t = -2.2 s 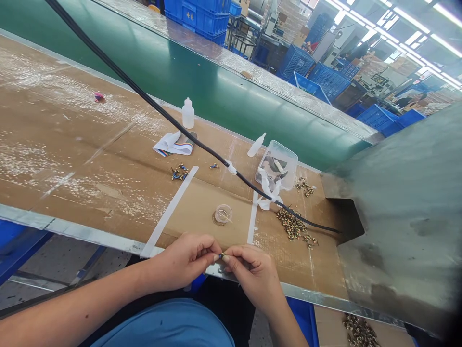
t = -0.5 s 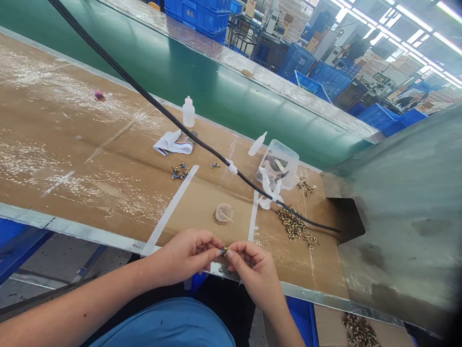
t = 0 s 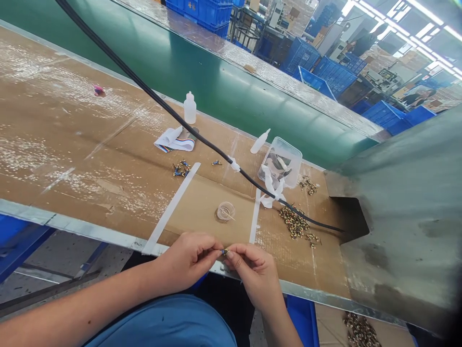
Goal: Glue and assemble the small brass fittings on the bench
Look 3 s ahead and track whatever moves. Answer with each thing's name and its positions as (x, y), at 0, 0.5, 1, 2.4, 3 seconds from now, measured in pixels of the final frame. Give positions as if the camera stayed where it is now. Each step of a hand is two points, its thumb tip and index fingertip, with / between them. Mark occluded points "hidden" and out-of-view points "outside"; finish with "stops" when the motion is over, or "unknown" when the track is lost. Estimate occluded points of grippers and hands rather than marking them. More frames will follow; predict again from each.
left hand: (220, 253)/(222, 262) (222, 249)/(222, 261) (226, 245)/(213, 267) stops
right hand: (229, 252)/(224, 259) (231, 252)/(226, 255) (233, 245)/(227, 251) (233, 243)/(231, 253) (233, 243)/(229, 249)

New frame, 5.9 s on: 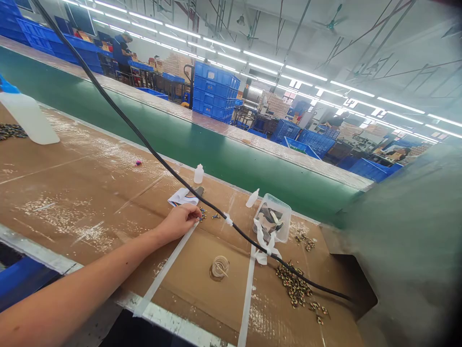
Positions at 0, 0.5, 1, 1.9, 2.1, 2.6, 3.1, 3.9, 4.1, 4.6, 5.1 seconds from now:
small blue insert piece: hidden (197, 220) (217, 301) (219, 298) (217, 298) (211, 283) (209, 277) (208, 276) (210, 278) stops
wooden toothpick: (222, 270) (222, 270) (222, 270) (222, 270) (222, 270) (224, 272) (223, 266) (225, 266) (225, 267) (221, 278) (220, 279)
left hand: (197, 219)/(201, 219) (194, 229)/(197, 227) (215, 305)/(220, 306) (214, 302)/(226, 298) (214, 300)/(220, 299) (211, 286)/(214, 288) (210, 277)/(214, 279) (211, 275)/(214, 280) (209, 278)/(213, 280) (206, 279)/(213, 278) (207, 282)/(215, 280)

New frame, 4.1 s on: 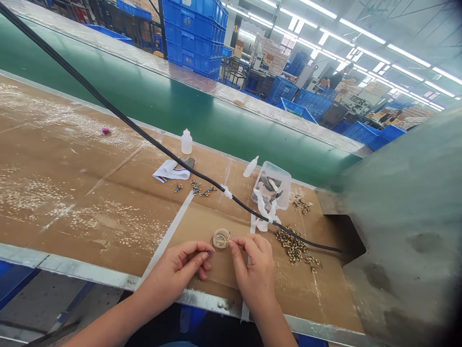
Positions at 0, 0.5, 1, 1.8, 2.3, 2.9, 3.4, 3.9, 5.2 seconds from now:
small blue insert piece: (210, 253) (209, 253) (210, 255) (209, 256) (211, 254) (211, 253) (213, 258) (215, 263) (217, 265)
wooden toothpick: (225, 240) (223, 253) (221, 254) (221, 258) (223, 257) (226, 251) (224, 241) stops
right hand: (234, 244)/(230, 247) (242, 254)/(238, 260) (237, 255)/(233, 261) (237, 263)/(231, 268) (241, 260)/(236, 265) (246, 256)/(242, 259) (260, 248)/(256, 243) (291, 263)/(290, 262) (292, 275)/(289, 277)

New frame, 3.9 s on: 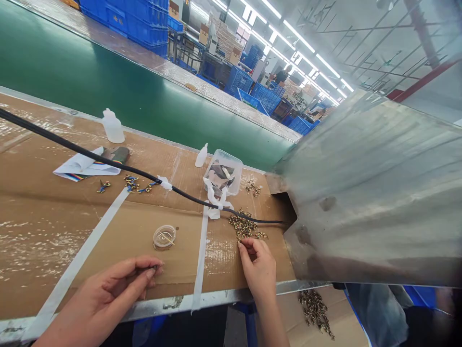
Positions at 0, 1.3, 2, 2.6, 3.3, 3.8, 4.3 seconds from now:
small blue insert piece: (157, 268) (158, 269) (160, 272) (161, 276) (163, 275) (162, 279) (163, 281)
small brass fitting: hidden hidden (177, 271) (167, 273) (168, 273) (166, 276) (166, 279)
left hand: (154, 275)/(157, 265) (153, 272)/(166, 268) (155, 277)/(168, 271) (155, 280)/(171, 274) (152, 281)/(168, 271) (151, 284)/(165, 281) (151, 287)/(164, 285)
right hand: (242, 245)/(241, 244) (242, 256)/(240, 258) (177, 272)/(179, 271) (170, 275)/(171, 277) (170, 276)/(169, 280) (168, 279)/(168, 285) (169, 280)/(167, 289)

